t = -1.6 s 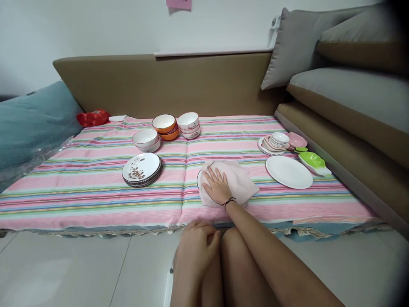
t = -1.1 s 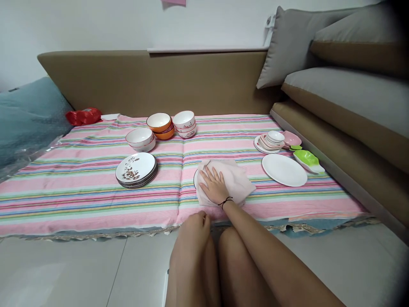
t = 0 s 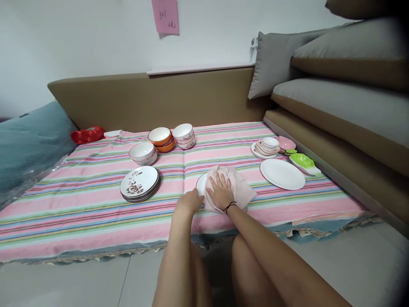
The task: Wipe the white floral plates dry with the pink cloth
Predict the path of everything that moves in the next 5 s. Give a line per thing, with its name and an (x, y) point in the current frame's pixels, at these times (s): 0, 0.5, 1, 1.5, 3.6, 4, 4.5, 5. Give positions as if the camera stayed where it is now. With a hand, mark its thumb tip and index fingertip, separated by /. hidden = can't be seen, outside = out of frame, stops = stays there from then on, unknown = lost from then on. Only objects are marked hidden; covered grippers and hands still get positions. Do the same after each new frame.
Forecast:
pink cloth: (229, 188) (229, 188) (229, 190) (228, 193) (226, 198) (225, 195) (226, 200) (224, 204)
left hand: (202, 197)/(199, 196) (217, 214)/(215, 209) (201, 229)/(209, 234) unknown
right hand: (208, 189)/(210, 177) (209, 189)/(209, 177) (209, 191)/(208, 181) (213, 188)/(208, 187) (211, 185)/(212, 180) (210, 185)/(210, 181) (208, 188)/(209, 183) (210, 196)/(211, 197)

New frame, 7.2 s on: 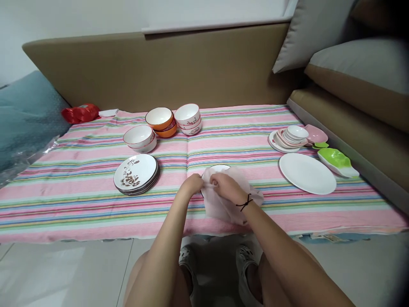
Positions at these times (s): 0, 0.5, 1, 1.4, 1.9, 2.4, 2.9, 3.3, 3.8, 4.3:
white floral plate: hidden hidden hidden (226, 180) (223, 178) (218, 182) (215, 183) (215, 183) (220, 179) hidden
pink cloth: (230, 197) (229, 200) (231, 184) (231, 183) (230, 180) (222, 185) (222, 183) (225, 183) (226, 183) (224, 187)
right hand: (208, 186)/(209, 179) (213, 183)/(214, 177) (208, 180)/(204, 172) (209, 173)/(208, 155) (211, 168)/(205, 158) (216, 163)/(213, 154) (200, 177)/(202, 160) (204, 179)/(205, 164) (209, 176)/(210, 163) (208, 177)/(205, 160)

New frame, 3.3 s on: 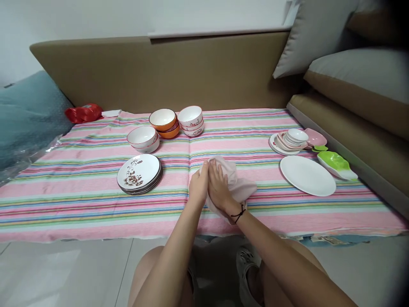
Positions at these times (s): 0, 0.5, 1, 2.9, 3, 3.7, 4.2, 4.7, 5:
white floral plate: (219, 182) (223, 179) hidden (222, 182) (222, 182) (218, 178) (210, 169) (207, 183) (211, 159)
pink cloth: (228, 183) (229, 183) (226, 186) hidden hidden (230, 183) (229, 178) (227, 187) (219, 180)
left hand: (208, 162)/(214, 169) (211, 158)/(217, 167) (207, 159)/(215, 167) (213, 170)/(213, 166) (209, 169)/(211, 167) (208, 162)/(207, 159) (195, 156)/(196, 156) (199, 161)/(199, 160) (197, 164)/(192, 161)

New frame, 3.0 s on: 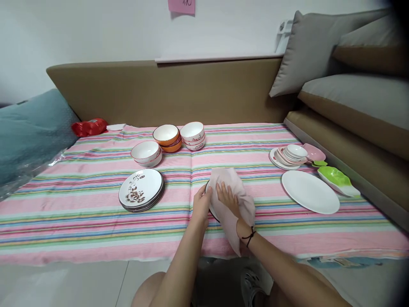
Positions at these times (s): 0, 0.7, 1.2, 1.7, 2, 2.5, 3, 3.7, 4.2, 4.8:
white floral plate: (227, 200) (222, 196) (214, 186) (212, 201) (215, 176) (205, 176) (234, 177) (314, 184) (312, 183) (306, 183)
pink cloth: hidden (236, 204) (236, 200) (235, 210) (225, 202) (250, 201) (256, 198) stops
left hand: (214, 186)/(215, 184) (212, 179)/(211, 175) (200, 174)/(200, 173) (204, 180)/(204, 177) (202, 181)/(197, 178) (191, 182)/(191, 180) (212, 181)/(212, 176) (211, 231)/(209, 197) (217, 238)/(209, 195) (218, 236)/(209, 194)

